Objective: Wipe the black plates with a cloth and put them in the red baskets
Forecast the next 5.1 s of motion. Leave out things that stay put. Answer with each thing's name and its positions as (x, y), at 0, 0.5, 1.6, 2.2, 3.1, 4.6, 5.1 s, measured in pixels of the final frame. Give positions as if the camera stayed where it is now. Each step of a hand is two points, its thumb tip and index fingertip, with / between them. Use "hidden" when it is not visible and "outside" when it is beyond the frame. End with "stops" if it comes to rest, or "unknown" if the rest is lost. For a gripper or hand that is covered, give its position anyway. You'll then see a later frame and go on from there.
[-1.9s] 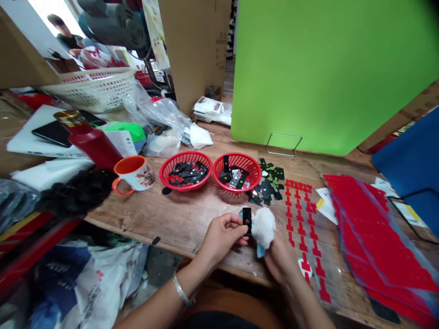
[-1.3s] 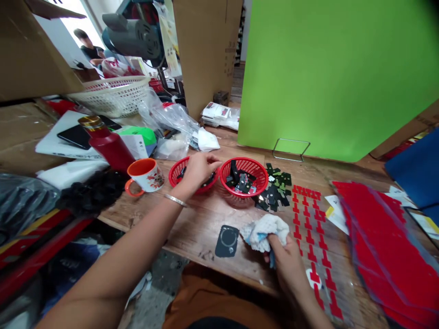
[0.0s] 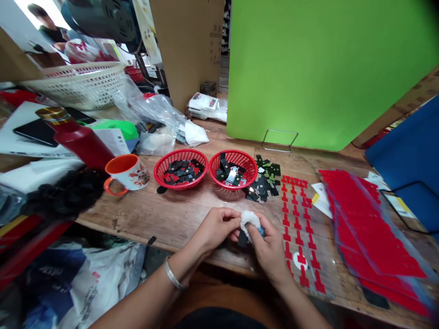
white and blue cloth: (250, 223) (247, 240) (245, 234) (245, 224) (255, 239) (239, 201) (250, 213)
small black plate: (243, 237) (244, 217) hidden hidden hidden hidden hidden
small black plate: hidden hidden hidden (207, 177) (246, 220) hidden hidden
left hand: (249, 222)/(248, 223) (246, 214)/(244, 214) unknown
right hand: (249, 223)/(246, 216) (246, 225)/(241, 225) (249, 219)/(247, 225) (248, 223)/(247, 208) (251, 233)/(244, 233) (237, 201)/(238, 184) (254, 195)/(243, 207)

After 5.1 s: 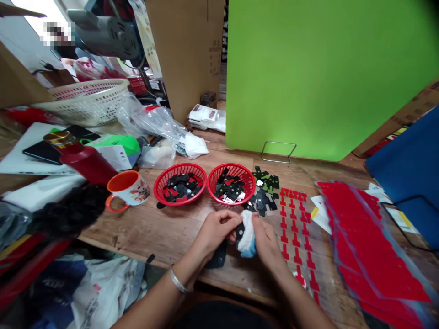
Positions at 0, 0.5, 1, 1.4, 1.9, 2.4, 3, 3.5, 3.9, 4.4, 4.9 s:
small black plate: (240, 232) (236, 223) hidden hidden hidden hidden hidden hidden hidden hidden hidden
small black plate: hidden hidden hidden hidden (188, 180) (211, 195) (242, 217) hidden hidden hidden hidden
left hand: (244, 217)/(240, 223) (242, 224)/(239, 217) (208, 176)/(211, 174) (188, 189)/(194, 184) (191, 176)/(192, 174) (242, 215)/(241, 217) (241, 211)/(240, 214) (190, 175)/(190, 173) (177, 184)/(175, 182) (176, 185)/(176, 183) (175, 187)/(176, 183)
right hand: (251, 216)/(241, 227) (240, 229)/(237, 228) (260, 214)/(255, 218) (253, 218)/(249, 218) (253, 219)/(248, 214) (242, 225)/(240, 206) (242, 225)/(241, 229) (252, 220)/(249, 219) (248, 224)/(250, 230) (248, 229)/(242, 220) (248, 228)/(252, 229)

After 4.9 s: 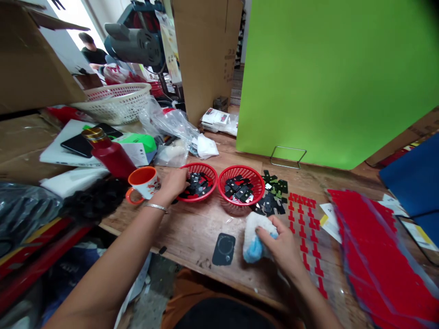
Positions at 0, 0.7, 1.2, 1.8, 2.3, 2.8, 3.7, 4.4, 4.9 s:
white and blue cloth: (257, 237) (258, 236) (252, 219) (261, 234) (263, 238) (265, 241) (260, 229) (260, 243) (257, 240)
small black plate: hidden (192, 181) (217, 198) (254, 223) (237, 182) hidden hidden hidden hidden
small black plate: hidden hidden hidden hidden hidden hidden (253, 226) (236, 188) hidden
left hand: (187, 184)/(189, 180) (198, 178)/(196, 173) (254, 213)/(255, 215) (257, 220)/(252, 216) (236, 182)/(236, 177) (191, 182)/(193, 177) (258, 226)/(256, 225) (238, 186)/(238, 184) (195, 179)/(197, 177)
right hand: (258, 227)/(262, 228) (257, 225)/(258, 220) (253, 226)/(247, 210) (270, 214)/(264, 212) (265, 215)/(263, 222) (265, 221)/(263, 223) (256, 220)/(253, 211) (257, 220)/(255, 227) (255, 220)/(252, 222)

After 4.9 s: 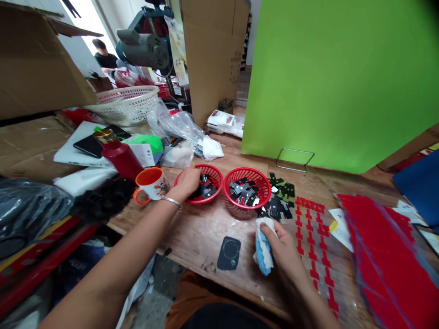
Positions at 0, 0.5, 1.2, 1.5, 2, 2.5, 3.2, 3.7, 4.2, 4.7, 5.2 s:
white and blue cloth: (264, 245) (261, 231) (260, 249) (267, 243) (265, 244) (261, 247) (256, 238) (254, 234) (275, 230) (261, 238) (261, 240)
small black plate: hidden (239, 210) (257, 222) (246, 192) hidden hidden hidden hidden hidden hidden hidden
small black plate with red backing: hidden hidden hidden hidden hidden hidden hidden (254, 217) (249, 192) (243, 197) hidden
left hand: (200, 180)/(202, 179) (241, 205)/(238, 205) (257, 223)/(256, 228) (246, 190)/(247, 189) unknown
right hand: (262, 224)/(259, 226) (258, 224)/(257, 208) (255, 230)/(250, 227) (267, 223)/(262, 224) (266, 225)/(262, 223) (260, 227)/(257, 226) (261, 223)/(258, 210) (255, 226)/(250, 220) (276, 222)/(269, 222) (263, 229)/(258, 221) (262, 229)/(259, 223)

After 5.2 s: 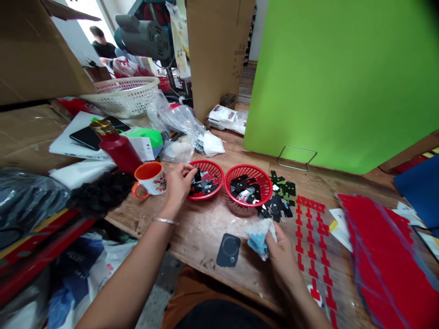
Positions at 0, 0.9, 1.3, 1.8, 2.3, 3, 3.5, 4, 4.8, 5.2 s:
white and blue cloth: (261, 238) (253, 241) (253, 248) (250, 243) (255, 248) (260, 237) (256, 256) (259, 232) (262, 228) (262, 234)
small black plate with red backing: (194, 176) (233, 207) (255, 226) (245, 225) (245, 221) (246, 215) hidden hidden hidden hidden
left hand: (198, 169)/(195, 170) (255, 222)/(256, 235) (256, 230)/(258, 226) (247, 223)/(248, 218) (256, 235)/(253, 246) (244, 218)/(244, 234) (208, 183)/(204, 180) (212, 176)/(207, 174) (264, 240)/(261, 232) (260, 235)/(253, 227)
right hand: (263, 227)/(260, 221) (258, 231)/(255, 238) (256, 238)/(251, 229) (257, 244)/(249, 218) (261, 247)/(248, 232) (269, 226)/(264, 215) (258, 240)/(257, 232) (277, 224)/(268, 211) (262, 218)/(261, 216) (264, 223)/(258, 216)

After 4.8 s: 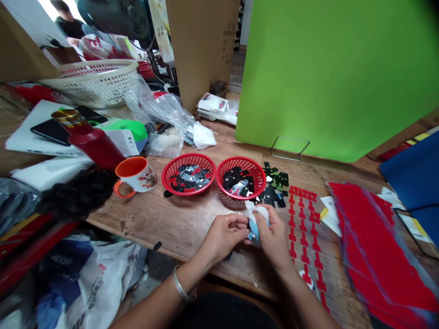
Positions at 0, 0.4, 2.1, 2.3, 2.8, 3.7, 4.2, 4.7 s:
white and blue cloth: (256, 221) (255, 228) (266, 234) (261, 236) (250, 223) (256, 229) (262, 236) (254, 240)
small black plate: hidden hidden hidden hidden (236, 203) (252, 210) (246, 194) hidden
left hand: (258, 234)/(254, 226) (254, 229)/(247, 220) (188, 178)/(195, 175) (186, 179)/(189, 177) (237, 208)/(235, 201) (253, 223)/(248, 218) (244, 202)/(243, 197) (192, 177)/(191, 175)
right hand: (256, 211)/(255, 209) (257, 216)/(251, 210) (263, 218)/(263, 217) (257, 220)/(257, 216) (255, 214)/(254, 200) (257, 218)/(254, 208) (260, 217)/(264, 234) (250, 223)/(250, 232)

